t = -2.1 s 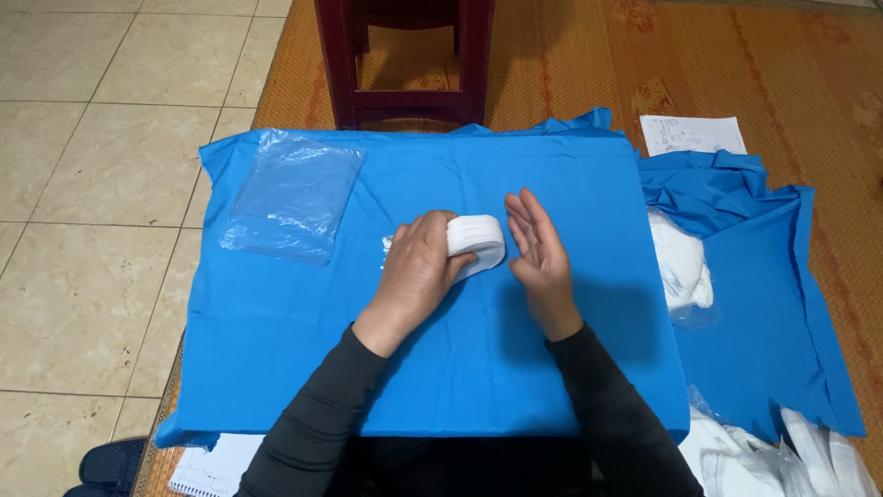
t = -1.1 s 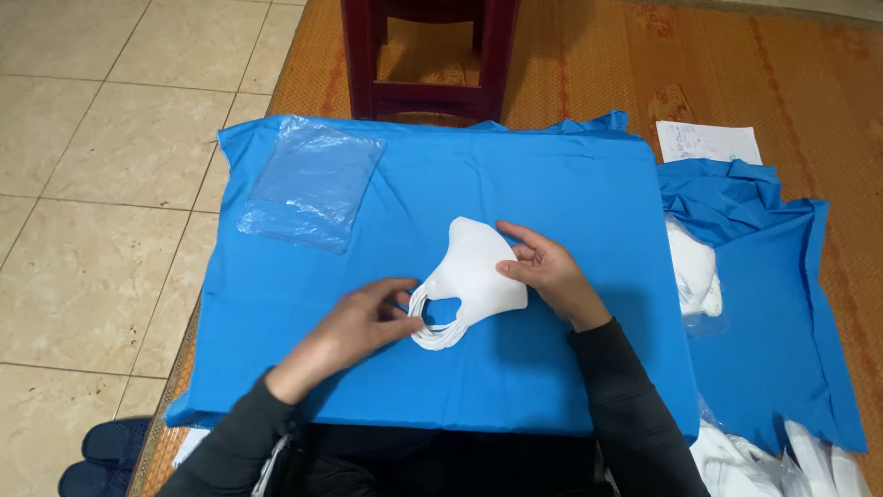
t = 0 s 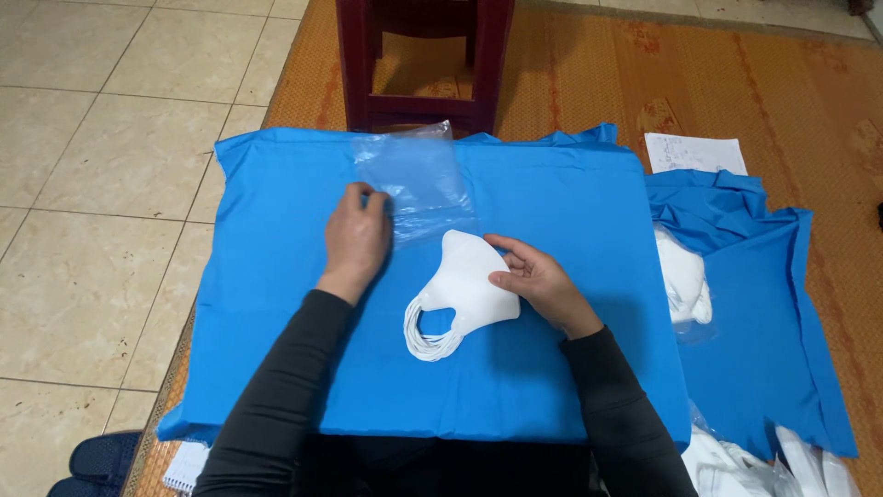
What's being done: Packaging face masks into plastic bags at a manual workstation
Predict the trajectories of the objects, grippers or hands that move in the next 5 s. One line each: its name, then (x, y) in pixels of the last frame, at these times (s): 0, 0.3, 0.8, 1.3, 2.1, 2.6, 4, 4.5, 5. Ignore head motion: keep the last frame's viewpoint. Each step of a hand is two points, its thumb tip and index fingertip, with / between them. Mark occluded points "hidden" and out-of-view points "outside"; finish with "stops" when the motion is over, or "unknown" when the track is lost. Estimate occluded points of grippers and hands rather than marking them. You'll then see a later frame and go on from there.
stack of white face masks: (468, 289) (467, 289) (465, 280) (460, 284) (461, 275) (447, 272) (458, 238) (451, 223) (448, 208)
clear plastic bag: (414, 185) (446, 185) (465, 194) (467, 193) (460, 192) (456, 193) (454, 187) (446, 184) (442, 187)
left hand: (379, 213)/(383, 202) (411, 213)/(411, 209) (437, 228)/(428, 224) (436, 224)/(426, 226) (446, 253)/(439, 253) (446, 248)/(444, 245) (429, 253)/(437, 218) (418, 242)/(410, 207) (430, 244)/(415, 207)
right hand: (495, 277)/(493, 238) (494, 277)/(491, 234) (488, 269)/(489, 225) (484, 270)/(467, 238) (485, 262)/(481, 239) (461, 327)/(460, 242) (505, 243)/(472, 210) (493, 228)/(440, 208) (480, 222)/(440, 187)

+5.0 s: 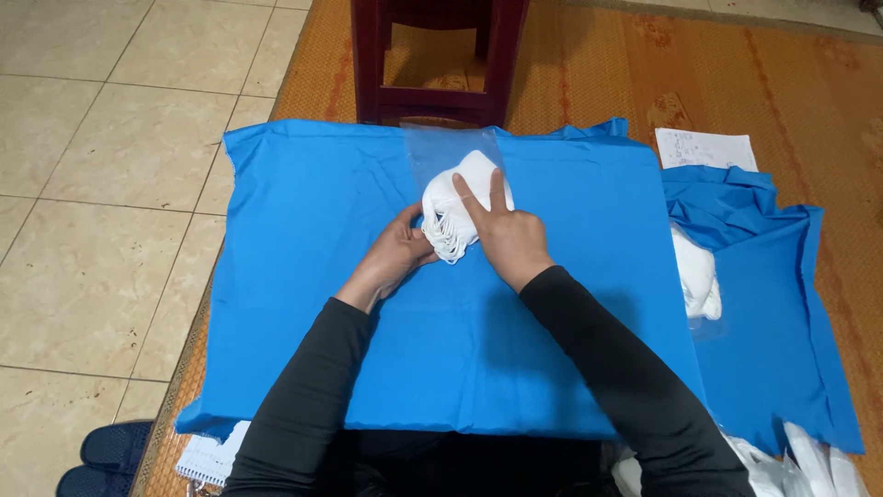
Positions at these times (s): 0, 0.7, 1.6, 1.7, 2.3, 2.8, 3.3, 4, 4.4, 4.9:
clear plastic bag: (457, 179) (457, 182) (451, 200) (453, 204) (465, 215) (469, 214) (469, 215) stops
left hand: (443, 238)/(428, 200) (439, 244)/(448, 219) (414, 239)/(420, 252) (389, 210)/(391, 218) (424, 242)/(425, 209) (439, 258)/(443, 247) (442, 236)/(433, 223) (442, 258)/(447, 213) (434, 233)/(443, 222) (443, 252)/(456, 241)
right hand: (495, 216)/(455, 180) (495, 216)/(460, 175) (480, 238)/(455, 196) (482, 250)/(461, 209) (479, 272)/(486, 237) (481, 268)/(490, 237) (480, 268)/(491, 238) (454, 299)/(457, 265) (446, 319)/(446, 282) (528, 302)/(498, 269)

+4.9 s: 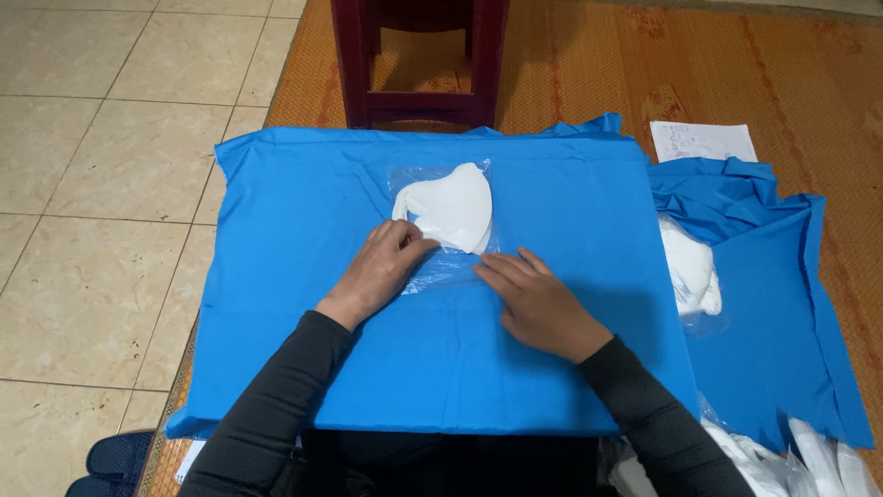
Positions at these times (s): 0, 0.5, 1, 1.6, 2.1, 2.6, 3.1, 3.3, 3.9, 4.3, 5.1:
stack of white face masks: (448, 208) (446, 210) (444, 209) (443, 216) (521, 243) (671, 348) (873, 488) stops
clear plastic bag: (446, 225) (442, 222) (439, 209) (439, 214) (516, 241) (668, 345) (873, 486) stops
stack of white face masks: (690, 269) (690, 269) (690, 269) (690, 269) (690, 269) (690, 269) (690, 269) (690, 269) (692, 270) (780, 154) (501, 204)
clear plastic bag: (693, 277) (693, 277) (693, 277) (693, 277) (693, 277) (693, 277) (693, 277) (693, 277) (695, 277) (776, 166) (484, 200)
left hand: (421, 257)/(434, 246) (433, 287)/(425, 259) (421, 243)/(410, 248) (425, 241)/(407, 214) (484, 274)/(485, 231) (450, 252)/(453, 235) (445, 250)/(452, 236) (441, 254)/(449, 239) (440, 260)/(449, 242) (463, 253)/(477, 246) (462, 181)/(462, 161)
right hand: (509, 305)/(477, 272) (490, 270)/(480, 267) (484, 229)/(481, 226) (482, 231)/(484, 228) (574, 264)/(588, 212) unknown

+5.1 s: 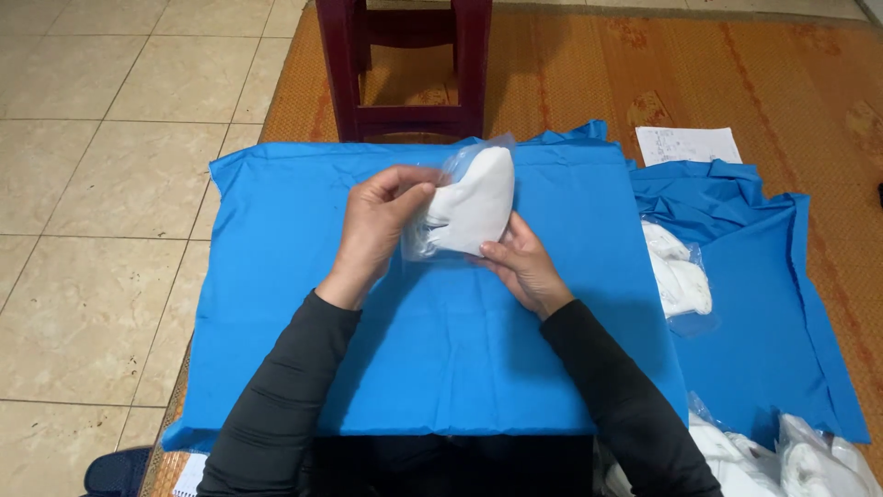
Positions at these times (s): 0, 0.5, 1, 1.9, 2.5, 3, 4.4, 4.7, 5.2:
stack of white face masks: (472, 204) (467, 239) (572, 213) (543, 210) (535, 222) stops
clear plastic bag: (459, 202) (388, 143) (315, 220) (305, 221) stops
single white face mask: hidden hidden hidden (567, 194) (579, 193) (437, 207) (413, 256) stops
left hand: (438, 184)/(436, 165) (349, 112)/(349, 99) (295, 175)/(281, 150) (420, 241)/(427, 227) (422, 239)/(432, 230) (420, 227)/(418, 199) (412, 248)/(415, 230) (408, 240)/(411, 224) (408, 239)/(411, 225)
right hand: (479, 247)/(488, 199) (489, 253)/(493, 214) (595, 213)/(615, 188) (610, 210)/(629, 196) (639, 206)/(641, 202) (544, 229)/(546, 207) (630, 212)/(641, 198) (613, 218)/(636, 207) (625, 212)/(633, 211)

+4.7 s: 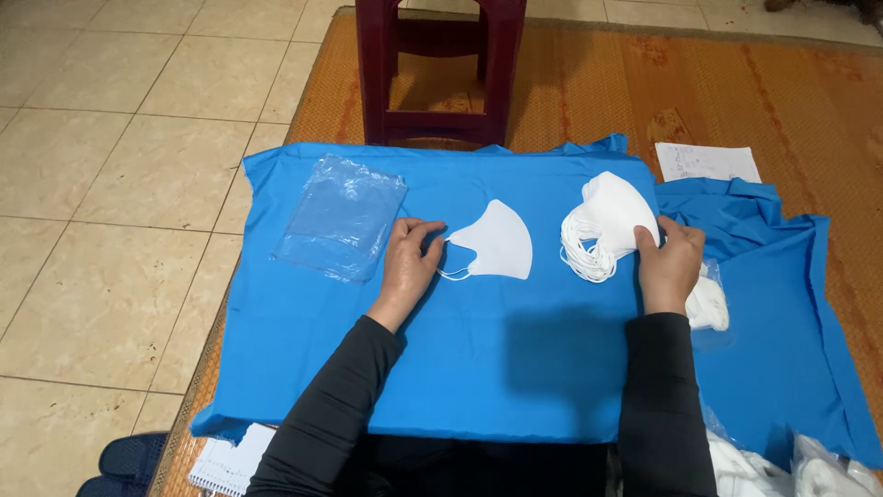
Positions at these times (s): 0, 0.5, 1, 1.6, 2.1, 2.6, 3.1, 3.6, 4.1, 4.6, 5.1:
single white face mask: (620, 213) (618, 209) (625, 209) (613, 210) (524, 219) (500, 231) (496, 240) stops
single white face mask: hidden hidden hidden hidden hidden hidden hidden hidden (617, 212) (616, 212) (634, 207)
left hand: (438, 241)/(441, 227) (438, 241)/(442, 227) (439, 242)/(442, 229) (442, 240)/(443, 223) (487, 269)/(479, 222) (441, 241)/(444, 222) (442, 250)/(443, 233) (441, 250)/(441, 236) (447, 241)/(441, 232) stops
right hand: (639, 230)/(663, 220) (653, 224)/(662, 224) (660, 229)/(667, 214) (658, 217)/(661, 215) (563, 235)/(571, 213) (538, 245)/(535, 223) (528, 250)/(522, 234) (548, 241)/(544, 228) (631, 219)/(662, 205) (641, 217)/(656, 211) (664, 206)/(670, 205)

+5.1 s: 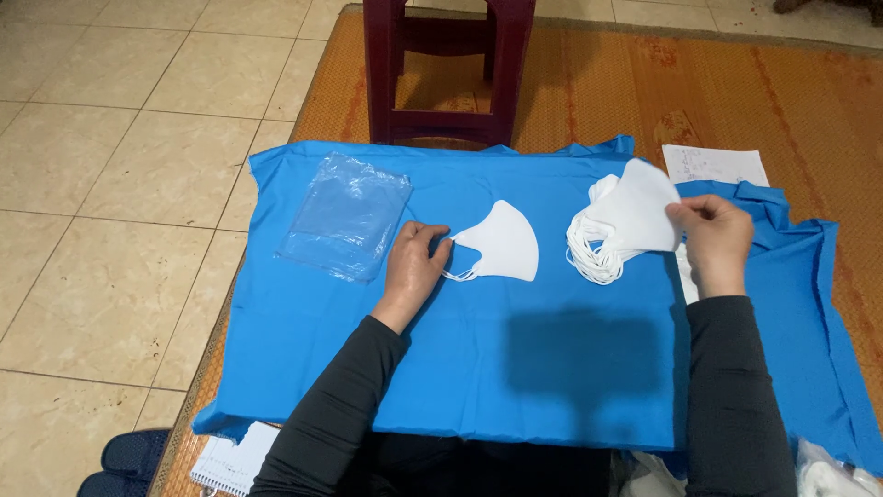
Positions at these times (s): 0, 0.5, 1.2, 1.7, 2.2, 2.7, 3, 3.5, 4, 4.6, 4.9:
single white face mask: (640, 208) (562, 221) (504, 239) stops
single white face mask: hidden hidden hidden hidden hidden (620, 212) (622, 212) (624, 215) (626, 213) (636, 205) (576, 209)
left hand: (448, 241)/(445, 226) (476, 254)/(469, 206) (444, 245)/(448, 228) (441, 249)/(445, 236) (453, 251)/(448, 229) (451, 246)/(449, 229) (450, 246)/(449, 229) (451, 246)/(449, 226) (451, 247)/(450, 227) (453, 243)/(452, 223) (478, 256)/(469, 203)
right hand: (670, 207)/(677, 206) (608, 219)/(612, 205) (536, 244)/(535, 225) (531, 248)/(522, 239) (607, 221)/(614, 201) (630, 224)/(662, 209) (645, 219)/(661, 208) (643, 222)/(655, 210) (654, 220)/(663, 206) (673, 207)/(675, 207) (617, 221)/(623, 213)

